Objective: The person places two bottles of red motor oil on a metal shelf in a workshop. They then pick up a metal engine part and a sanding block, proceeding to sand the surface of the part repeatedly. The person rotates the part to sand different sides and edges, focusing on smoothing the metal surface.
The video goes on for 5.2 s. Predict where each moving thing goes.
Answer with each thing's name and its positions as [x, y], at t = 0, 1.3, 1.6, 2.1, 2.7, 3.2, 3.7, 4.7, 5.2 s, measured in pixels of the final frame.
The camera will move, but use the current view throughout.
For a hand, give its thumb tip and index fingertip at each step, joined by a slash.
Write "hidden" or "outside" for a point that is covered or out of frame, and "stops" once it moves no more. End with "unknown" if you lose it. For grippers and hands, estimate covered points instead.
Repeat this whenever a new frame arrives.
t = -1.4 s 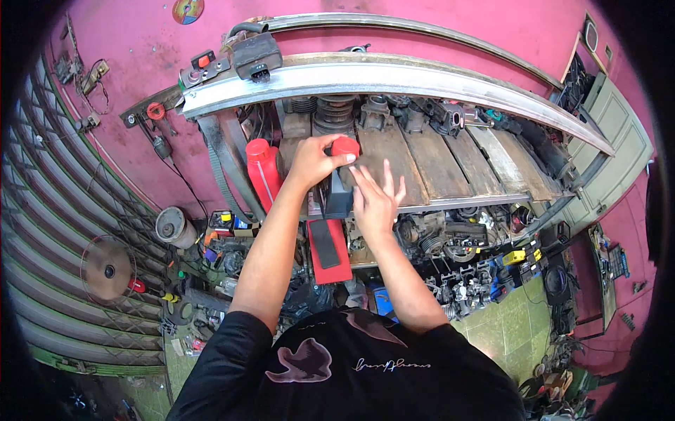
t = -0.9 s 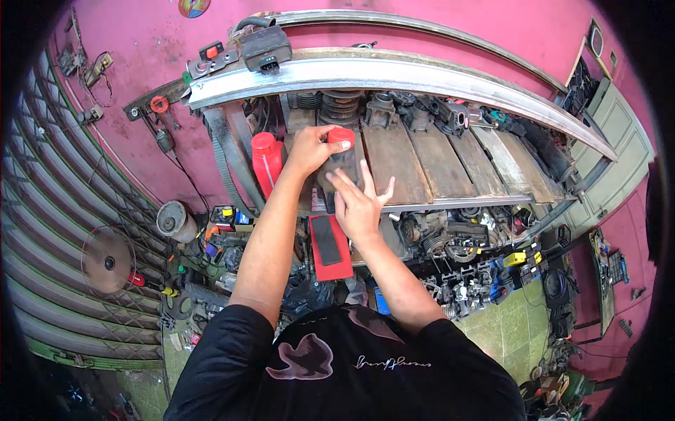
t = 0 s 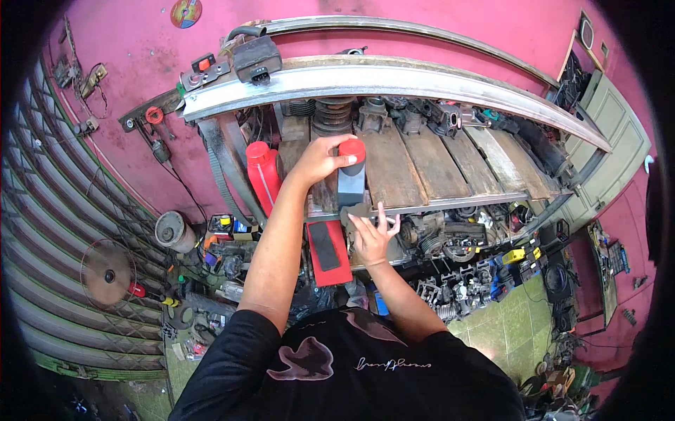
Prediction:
dark gray oil bottle with red cap: [351, 177] [344, 165] [346, 173] [346, 184] [348, 181] [343, 189] [336, 184] [340, 192] [340, 184]
small dirty olive rag: [354, 214] [336, 177] [341, 202] [371, 186] [348, 207] [383, 181] [355, 176] [321, 169] [348, 140]
left hand: [355, 162]/[358, 140] [335, 145]/[334, 127] [338, 146]/[339, 130] [340, 161]/[348, 144] [349, 165]/[343, 143] [351, 185]/[321, 151] [345, 194]/[320, 164] [356, 205]/[323, 173] [357, 204]/[326, 164]
right hand: [357, 228]/[350, 216] [344, 190]/[336, 170] [349, 214]/[340, 200] [372, 186]/[375, 173] [359, 206]/[355, 189] [380, 190]/[381, 175] [349, 193]/[344, 180] [323, 169]/[322, 168] [359, 154]/[354, 147]

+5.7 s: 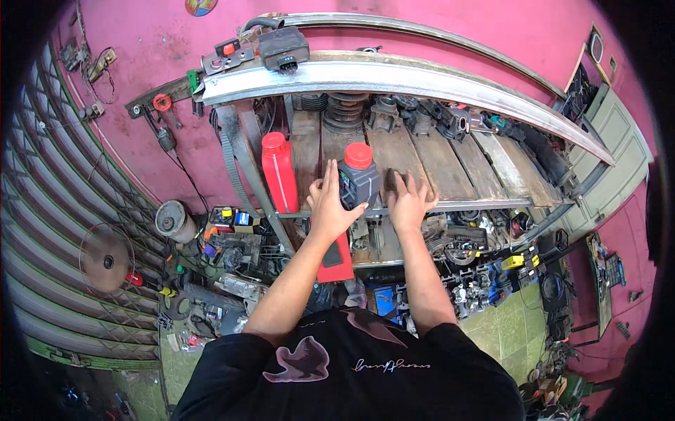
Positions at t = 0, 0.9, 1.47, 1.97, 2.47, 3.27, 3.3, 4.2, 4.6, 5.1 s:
dark gray oil bottle with red cap: [359, 181] [311, 182] [310, 182] [307, 172] stops
small dirty olive rag: [392, 181] [398, 180] [398, 180] [398, 180] [361, 186] [331, 198] [329, 198] [337, 194] [347, 337] [429, 368]
left hand: [364, 206]/[334, 162] [303, 209]/[298, 204] [300, 209]/[296, 206] [300, 244]/[300, 238] [311, 234]/[298, 216] [308, 218]/[280, 201] [308, 219]/[281, 200] [325, 251]/[312, 227] [344, 345]/[342, 337] [417, 372]/[416, 365]
right hand: [394, 197]/[397, 176] [319, 209]/[328, 182] [318, 209]/[325, 181] [375, 197]/[381, 179] [366, 192]/[365, 187] [314, 200]/[321, 173] [314, 200]/[321, 174] [337, 213]/[340, 194] [354, 339]/[351, 334] [424, 371]/[425, 363]

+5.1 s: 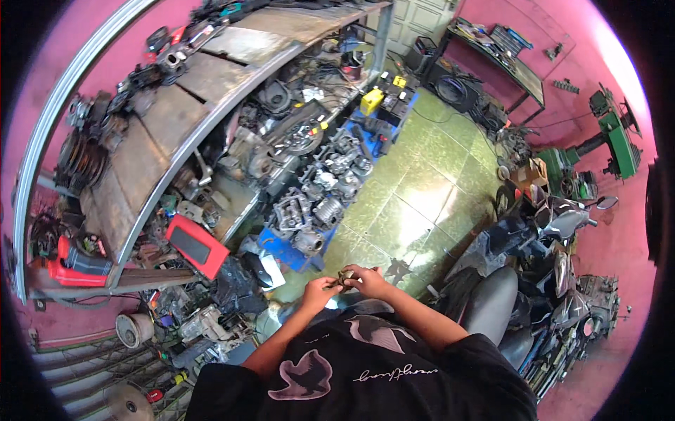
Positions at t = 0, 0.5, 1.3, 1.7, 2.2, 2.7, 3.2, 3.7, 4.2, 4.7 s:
small dirty olive rag: [343, 280] [373, 256] [374, 166] [392, 113] [389, 102] stops
wire brush with dark handle: hidden [361, 144] [361, 144] [361, 144] [361, 144] [361, 144] [361, 144] [359, 145] [359, 142] [367, 127]
left hand: [341, 289]/[337, 281] [368, 262]/[369, 253] [373, 169]/[369, 168] [388, 120]/[387, 120] [390, 121]/[385, 107] [384, 180]/[371, 167] [354, 237]/[343, 227] [372, 164]/[362, 155] [370, 149]/[364, 162] [370, 140]/[367, 147]
right hand: [344, 284]/[342, 274] [374, 259]/[371, 259] [378, 176]/[376, 173] [393, 122]/[390, 120] [393, 118]/[387, 103] [393, 156]/[385, 141] [382, 178]/[382, 174] [367, 166]/[373, 166] [366, 160]/[372, 160] [379, 147]/[381, 141]

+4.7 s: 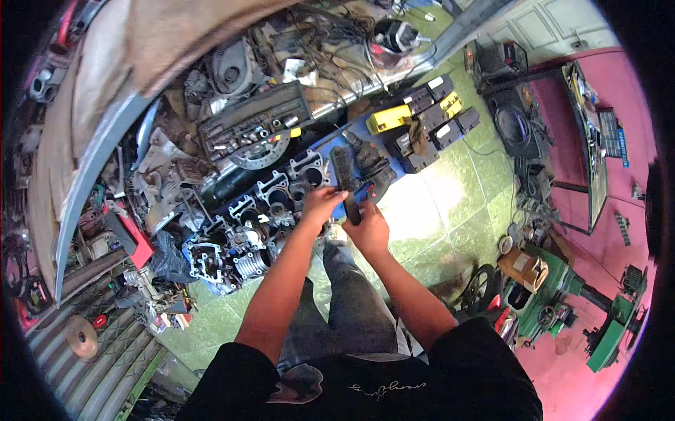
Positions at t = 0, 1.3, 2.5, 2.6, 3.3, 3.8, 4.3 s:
wire brush with dark handle: [345, 184] [55, 208] [48, 226] stops
metal cylinder head: [208, 262] [208, 262] [205, 261] [206, 262] [212, 255] [206, 259] [125, 309]
left hand: [345, 192]/[341, 193] [53, 226]/[45, 213] [233, 275]/[201, 265] [233, 273]/[200, 267] [228, 263]/[220, 263] [218, 272]/[213, 270] [136, 317]/[129, 310]
right hand: [347, 219]/[360, 206] [74, 174]/[67, 170] [251, 236]/[236, 220] [264, 238]/[251, 223] [222, 247]/[222, 244] [223, 260]/[220, 255] [141, 310]/[136, 302]

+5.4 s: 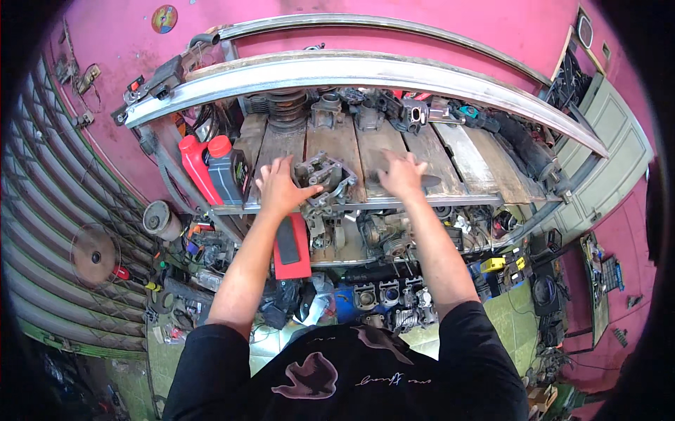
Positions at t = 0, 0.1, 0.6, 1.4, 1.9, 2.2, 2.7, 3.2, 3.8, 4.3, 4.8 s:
wire brush with dark handle: [401, 179] [400, 178] [405, 181] [403, 193] [357, 181] [354, 183] [353, 184] [355, 184] [354, 188] [357, 190] [374, 172]
metal cylinder head: [326, 180] [325, 180] [333, 177] [332, 178] [328, 178] [328, 178] [326, 178] [327, 179] [327, 179] [327, 180] [340, 174]
left hand: [320, 187]/[295, 162] [318, 190]/[294, 165] [336, 188]/[302, 172] [323, 195]/[313, 154] [329, 194]/[310, 156] [329, 194]/[309, 156] [328, 195]/[309, 156] [328, 195]/[307, 156] [328, 195]/[307, 156] [329, 194]/[308, 156] [345, 186]/[312, 163]
right hand: [379, 173]/[380, 152] [398, 185]/[397, 162] [418, 199]/[418, 178] [406, 217]/[415, 200] [360, 210]/[365, 188] [358, 210]/[362, 187] [360, 209]/[360, 187] [362, 210]/[362, 188] [362, 214]/[362, 192] [363, 219]/[364, 197] [375, 196]/[382, 173]

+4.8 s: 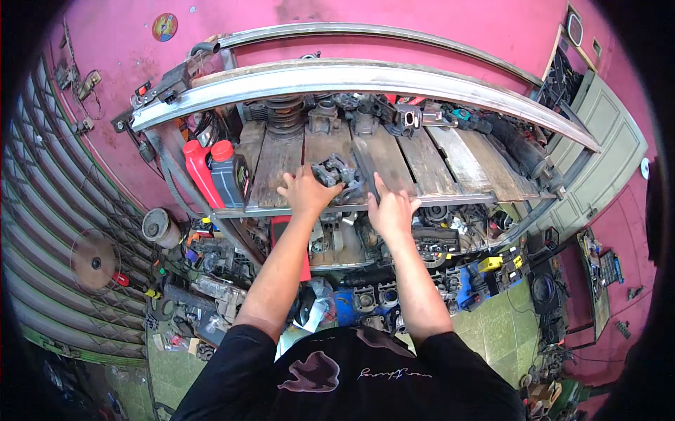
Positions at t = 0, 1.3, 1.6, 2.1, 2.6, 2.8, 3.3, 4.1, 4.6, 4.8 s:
wire brush with dark handle: [369, 173] [370, 178] [372, 173] [375, 175] [378, 172] [376, 183] [375, 179] [375, 188] [379, 171] [377, 191]
left hand: [342, 188]/[310, 167] [334, 185]/[325, 180] [336, 184]/[326, 177] [335, 184]/[326, 178] [337, 185]/[330, 179] [331, 186]/[326, 181] [331, 184]/[323, 178] [332, 184]/[325, 180] [348, 179]/[335, 180] [353, 181]/[337, 178]
right hand: [371, 197]/[377, 174] [372, 202]/[379, 181] [371, 197]/[380, 178] [377, 198]/[385, 180] [378, 190]/[385, 175] [376, 199]/[382, 183] [377, 195]/[381, 183] [371, 212]/[383, 192] [373, 191]/[385, 173] [367, 214]/[384, 196]

